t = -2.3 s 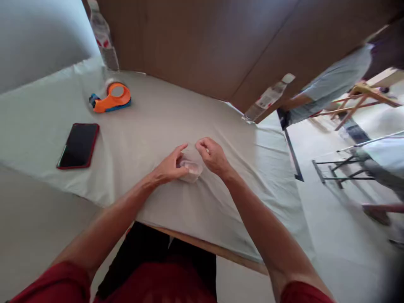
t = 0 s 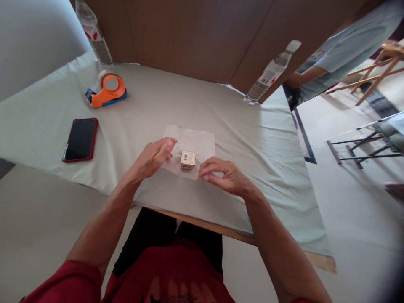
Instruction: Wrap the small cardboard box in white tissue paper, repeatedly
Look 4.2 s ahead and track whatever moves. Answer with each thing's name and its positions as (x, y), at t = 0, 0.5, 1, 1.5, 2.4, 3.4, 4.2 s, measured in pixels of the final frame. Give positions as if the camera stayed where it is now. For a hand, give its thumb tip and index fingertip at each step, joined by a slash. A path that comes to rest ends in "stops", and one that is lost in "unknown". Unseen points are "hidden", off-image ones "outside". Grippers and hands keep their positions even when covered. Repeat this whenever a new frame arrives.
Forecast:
small cardboard box: (187, 160) (188, 160) (236, 160) (237, 159) (230, 159) (188, 159) (188, 158)
white translucent wrapping sheet: (188, 151) (187, 161) stops
left hand: (172, 140)/(177, 155) (183, 180)/(186, 150) (186, 185)/(186, 156) (184, 181)/(185, 154) (177, 170)/(180, 163) (180, 180)/(180, 149) (169, 184)/(176, 182)
right hand: (201, 177)/(198, 178) (187, 169)/(185, 151) (237, 163)/(247, 150) (210, 158)/(211, 142) (221, 158)/(223, 143) (187, 168)/(187, 153) (189, 168)/(188, 150)

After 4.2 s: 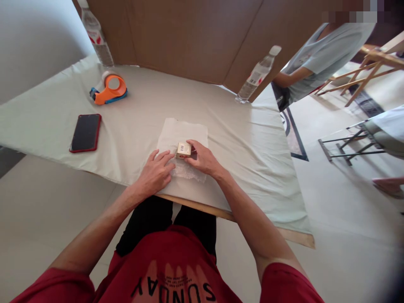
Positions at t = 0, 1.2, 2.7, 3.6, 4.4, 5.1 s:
white translucent wrapping sheet: (183, 148) (184, 140) (185, 143) (182, 143) (182, 141) (192, 140)
left hand: (166, 172)/(174, 171) (176, 156)/(176, 148) (182, 151)/(179, 147) (161, 150)/(159, 145) (166, 149)/(160, 152) (183, 147)/(180, 151)
right hand: (185, 159)/(184, 143) (191, 152)/(194, 153) (197, 152)/(196, 146) (180, 156)/(177, 156) (178, 156)/(177, 157) (183, 156)/(180, 149)

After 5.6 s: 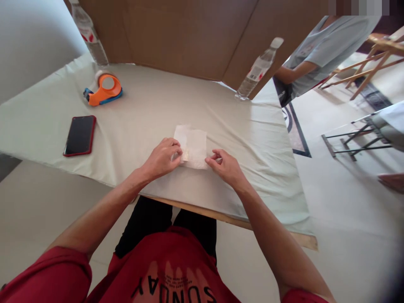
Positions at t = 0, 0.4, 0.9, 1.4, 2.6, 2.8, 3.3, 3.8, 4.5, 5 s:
white translucent wrapping sheet: (191, 147) (190, 147) (190, 147) (190, 147) (183, 143) (183, 143) (184, 146) (178, 157) (183, 154) (181, 155)
left hand: (178, 156)/(181, 157) (179, 156)/(183, 154) (179, 156)/(183, 154) (179, 156)/(183, 154) (179, 155)/(183, 144) (180, 156)/(187, 147) (179, 155)/(182, 145) (177, 157)/(178, 149) (180, 157)/(178, 139) (181, 156)/(176, 136)
right hand: (206, 158)/(209, 152) (201, 156)/(212, 145) (196, 153)/(201, 155) (193, 156)/(197, 149) (193, 143)/(196, 142) (183, 138)/(188, 139) (183, 139)/(185, 137) (181, 167)/(179, 158) (184, 150)/(186, 152) (182, 154)/(182, 145)

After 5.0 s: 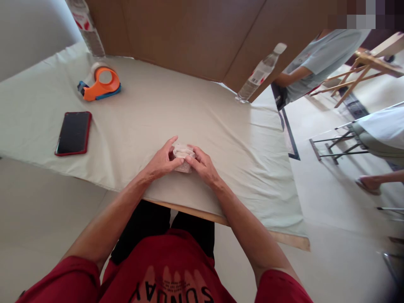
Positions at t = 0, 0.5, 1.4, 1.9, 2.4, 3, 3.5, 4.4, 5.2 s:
left hand: (183, 159)/(177, 137) (184, 160)/(179, 136) (184, 155)/(185, 154) (181, 154)/(183, 153) (179, 153)/(180, 144) (176, 156)/(174, 144) (177, 155)/(178, 146) (177, 157)/(178, 144) (175, 149)/(178, 138)
right hand: (185, 156)/(183, 147) (185, 143)/(184, 144) (185, 158)/(183, 158) (184, 153)/(180, 154) (196, 149)/(192, 146) (185, 164)/(188, 142) (191, 151)/(188, 144) (190, 127)/(193, 133) (178, 146)/(186, 141)

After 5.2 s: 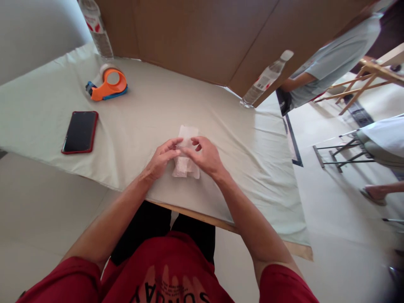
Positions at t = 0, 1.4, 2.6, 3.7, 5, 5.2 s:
small cardboard box: hidden (189, 158) (189, 158) (227, 146) (231, 148) (231, 148)
white translucent wrapping sheet: (187, 155) (188, 155) (187, 146) (186, 159) stops
left hand: (180, 151)/(183, 141) (164, 139)/(159, 134) (164, 144)/(169, 142) (182, 179)/(179, 152) (184, 161)/(185, 148) (184, 162)/(184, 147)
right hand: (183, 148)/(190, 144) (211, 146)/(213, 140) (197, 150)/(195, 149) (220, 152)/(225, 141) (185, 154)/(186, 144) (186, 154)/(187, 144)

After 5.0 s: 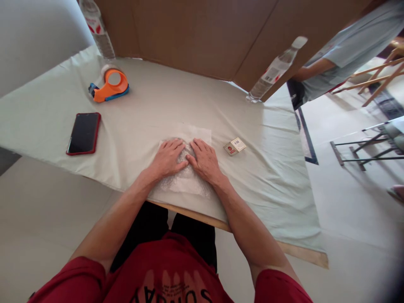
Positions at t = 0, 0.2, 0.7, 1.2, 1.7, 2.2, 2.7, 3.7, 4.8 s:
small cardboard box: (235, 146) (235, 146) (235, 146) (235, 146) (225, 141) (187, 159) stops
white translucent wrapping sheet: (186, 161) (186, 161) (186, 161) (186, 161) (186, 161) (186, 161) (186, 161) (186, 153) (187, 146)
left hand: (186, 161)/(187, 147) (185, 162)/(186, 146) (185, 162)/(185, 147) (188, 167)/(185, 147) (185, 159)/(186, 145) (171, 153)/(183, 140) (171, 154)/(182, 141) (174, 169)/(175, 171) (177, 162)/(174, 160)
right hand: (187, 154)/(188, 143) (188, 153)/(189, 143) (193, 152)/(194, 142) (201, 149)/(199, 140) (221, 147)/(226, 134) (187, 167)/(185, 150) (186, 167)/(183, 151) (194, 165)/(191, 147) (193, 159)/(198, 162)

